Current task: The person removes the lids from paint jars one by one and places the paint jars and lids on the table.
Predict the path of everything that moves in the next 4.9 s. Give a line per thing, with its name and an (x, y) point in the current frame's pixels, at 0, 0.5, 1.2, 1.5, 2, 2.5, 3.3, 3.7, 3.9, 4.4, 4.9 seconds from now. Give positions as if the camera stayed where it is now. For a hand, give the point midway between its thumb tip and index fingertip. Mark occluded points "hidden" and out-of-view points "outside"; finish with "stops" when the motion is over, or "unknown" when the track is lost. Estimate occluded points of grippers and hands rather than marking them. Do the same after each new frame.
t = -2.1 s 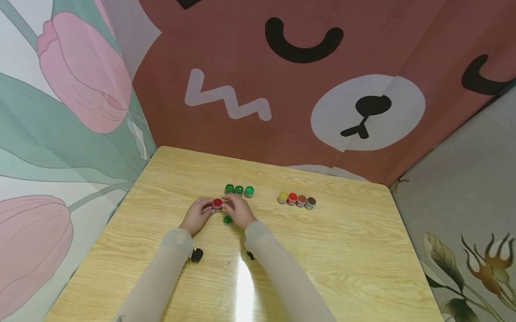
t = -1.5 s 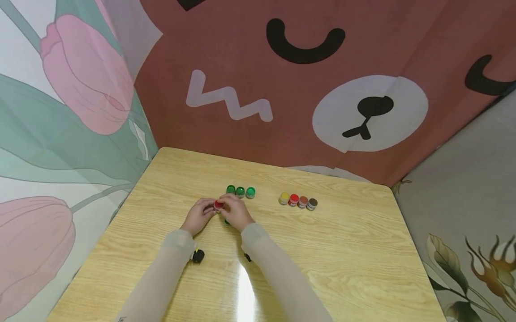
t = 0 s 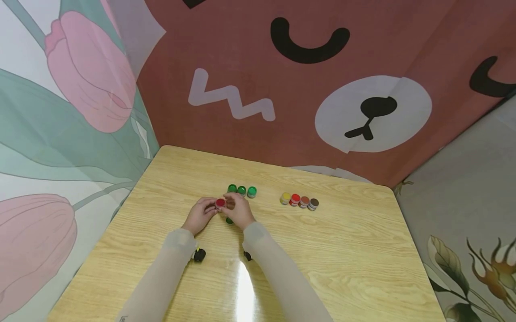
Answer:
dark red paint jar: (220, 206) (220, 205) (219, 205) (219, 205) (218, 205) (218, 205) (220, 205) (221, 204) (221, 203) (222, 199) (222, 193)
dark red paint jar lid: (220, 202) (220, 202) (219, 202) (219, 202) (219, 201) (218, 202) (225, 196) (232, 198) (234, 201) (228, 209) (222, 213)
left hand: (220, 206) (220, 205) (220, 206) (220, 206) (220, 206) (219, 206) (220, 206) (221, 205) (222, 204) (222, 200) (221, 195)
right hand: (223, 202) (223, 203) (221, 203) (220, 205) (219, 204) (219, 204) (225, 196) (235, 195) (237, 197) (229, 204) (224, 209)

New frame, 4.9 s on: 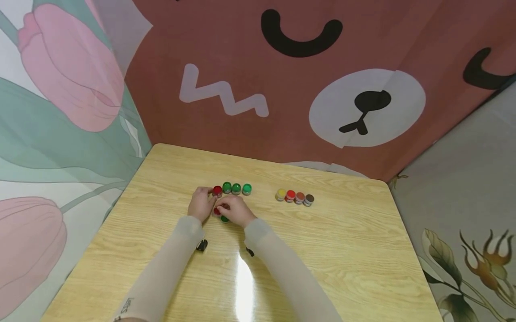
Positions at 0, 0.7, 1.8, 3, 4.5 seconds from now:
left hand: (216, 193) (216, 189) (215, 190) (265, 201) (277, 199)
right hand: (218, 207) (219, 210) (228, 207) (286, 207) (287, 203)

